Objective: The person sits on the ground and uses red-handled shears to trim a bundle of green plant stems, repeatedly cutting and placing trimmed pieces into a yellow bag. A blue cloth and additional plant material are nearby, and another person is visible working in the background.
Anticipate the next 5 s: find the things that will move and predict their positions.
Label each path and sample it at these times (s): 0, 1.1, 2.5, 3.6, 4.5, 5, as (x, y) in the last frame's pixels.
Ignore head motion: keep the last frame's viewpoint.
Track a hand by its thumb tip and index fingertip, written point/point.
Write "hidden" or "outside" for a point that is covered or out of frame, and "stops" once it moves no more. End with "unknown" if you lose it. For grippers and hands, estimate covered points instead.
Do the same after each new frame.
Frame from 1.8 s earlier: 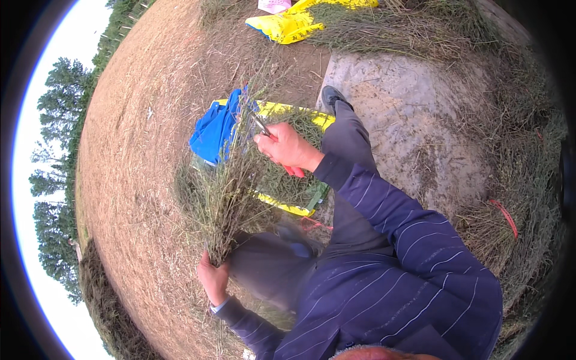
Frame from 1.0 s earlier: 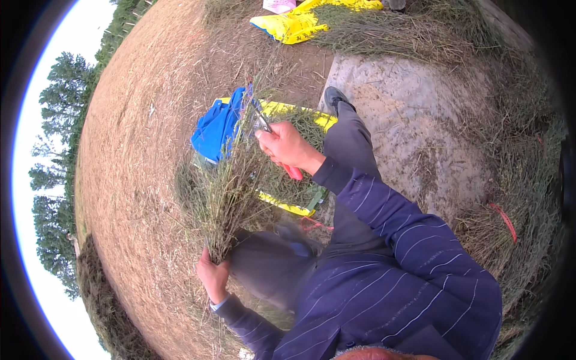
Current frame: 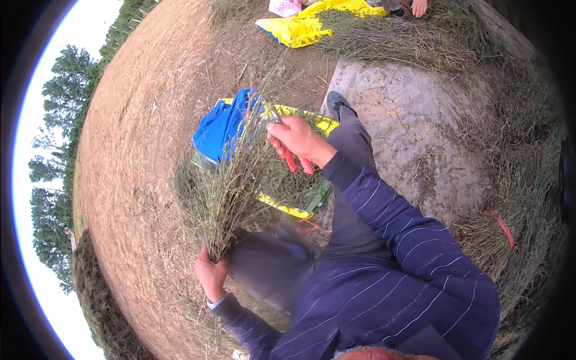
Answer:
red-handled shears: (283, 135) (281, 136) (273, 138) (272, 135) (269, 153) (262, 149)
bundle of green plant stems: (227, 191) (230, 194) (217, 190) stops
right hand: (267, 127)/(273, 140) (268, 136)/(274, 145) (261, 145)/(274, 147) (261, 142)/(280, 146) (265, 161)/(276, 162) (259, 156)/(271, 156)

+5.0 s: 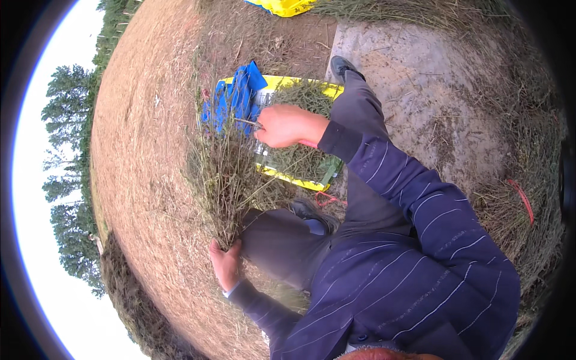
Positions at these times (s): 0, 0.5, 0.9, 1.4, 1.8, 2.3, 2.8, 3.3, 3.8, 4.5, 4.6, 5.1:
red-handled shears: (263, 127) (258, 127) (262, 123) (274, 125) (261, 132) (260, 128) (268, 128) (263, 125) (276, 105) (268, 173) (254, 181) (251, 182)
bundle of green plant stems: (225, 178) (225, 176) (226, 175) (224, 176) (225, 175) (224, 176) (226, 177) (225, 175) (215, 177) (214, 175) (217, 176) (212, 183)
left hand: (238, 241)/(230, 231) (238, 241)/(231, 230) (238, 241)/(231, 230) (237, 241)/(230, 231) (237, 242)/(230, 230) (237, 241)/(230, 230) (237, 240)/(231, 228) (237, 240)/(231, 228) (233, 236)/(224, 229) (240, 228)/(233, 222) (246, 229)/(237, 222) (232, 232)/(238, 229)
right hand: (260, 135)/(274, 132) (259, 134)/(269, 131) (261, 130)/(271, 130) (272, 134)/(284, 133) (265, 140)/(279, 143) (259, 136)/(272, 136) (263, 136)/(276, 137) (258, 133)/(269, 133) (258, 108)/(271, 116) (254, 184)/(264, 183) (236, 193)/(248, 184) (238, 193)/(232, 185)

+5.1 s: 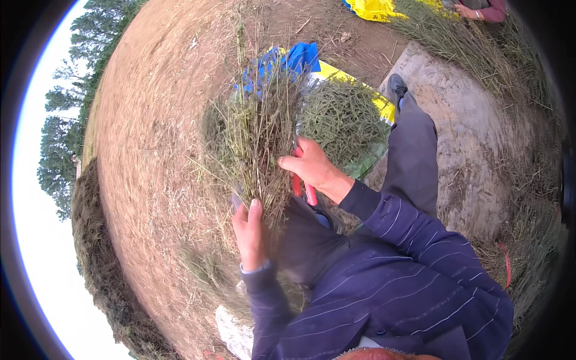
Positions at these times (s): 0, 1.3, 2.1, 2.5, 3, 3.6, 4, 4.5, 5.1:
red-handled shears: (299, 155) (307, 170) (294, 166) (295, 172) (296, 176) (297, 171) (288, 166) (292, 158) (320, 156)
bundle of green plant stems: (255, 139) (240, 154) (259, 140) (256, 152) (253, 159) (244, 161) (243, 162) (251, 152) (250, 142)
left hand: (255, 200)/(261, 199) (237, 208)/(245, 213) (271, 211)/(248, 204) (247, 214)/(249, 212) (252, 213)/(245, 209) (236, 212)/(242, 220) (265, 222)/(242, 209) (285, 217)/(272, 200) (278, 210)/(262, 195)
right hand: (281, 161)/(276, 150) (288, 177)/(287, 170) (272, 173)/(271, 159) (279, 182)/(276, 176) (278, 185)/(275, 176) (282, 181)/(276, 172) (271, 177)/(260, 162) (274, 169)/(263, 157) (305, 160)/(302, 162)

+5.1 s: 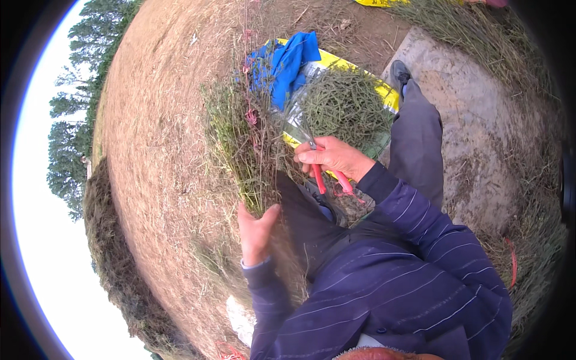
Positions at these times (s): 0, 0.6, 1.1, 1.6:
right hand: (301, 156)/(299, 157) (302, 150)/(314, 149) (307, 148)/(320, 150) (308, 146)/(320, 149)

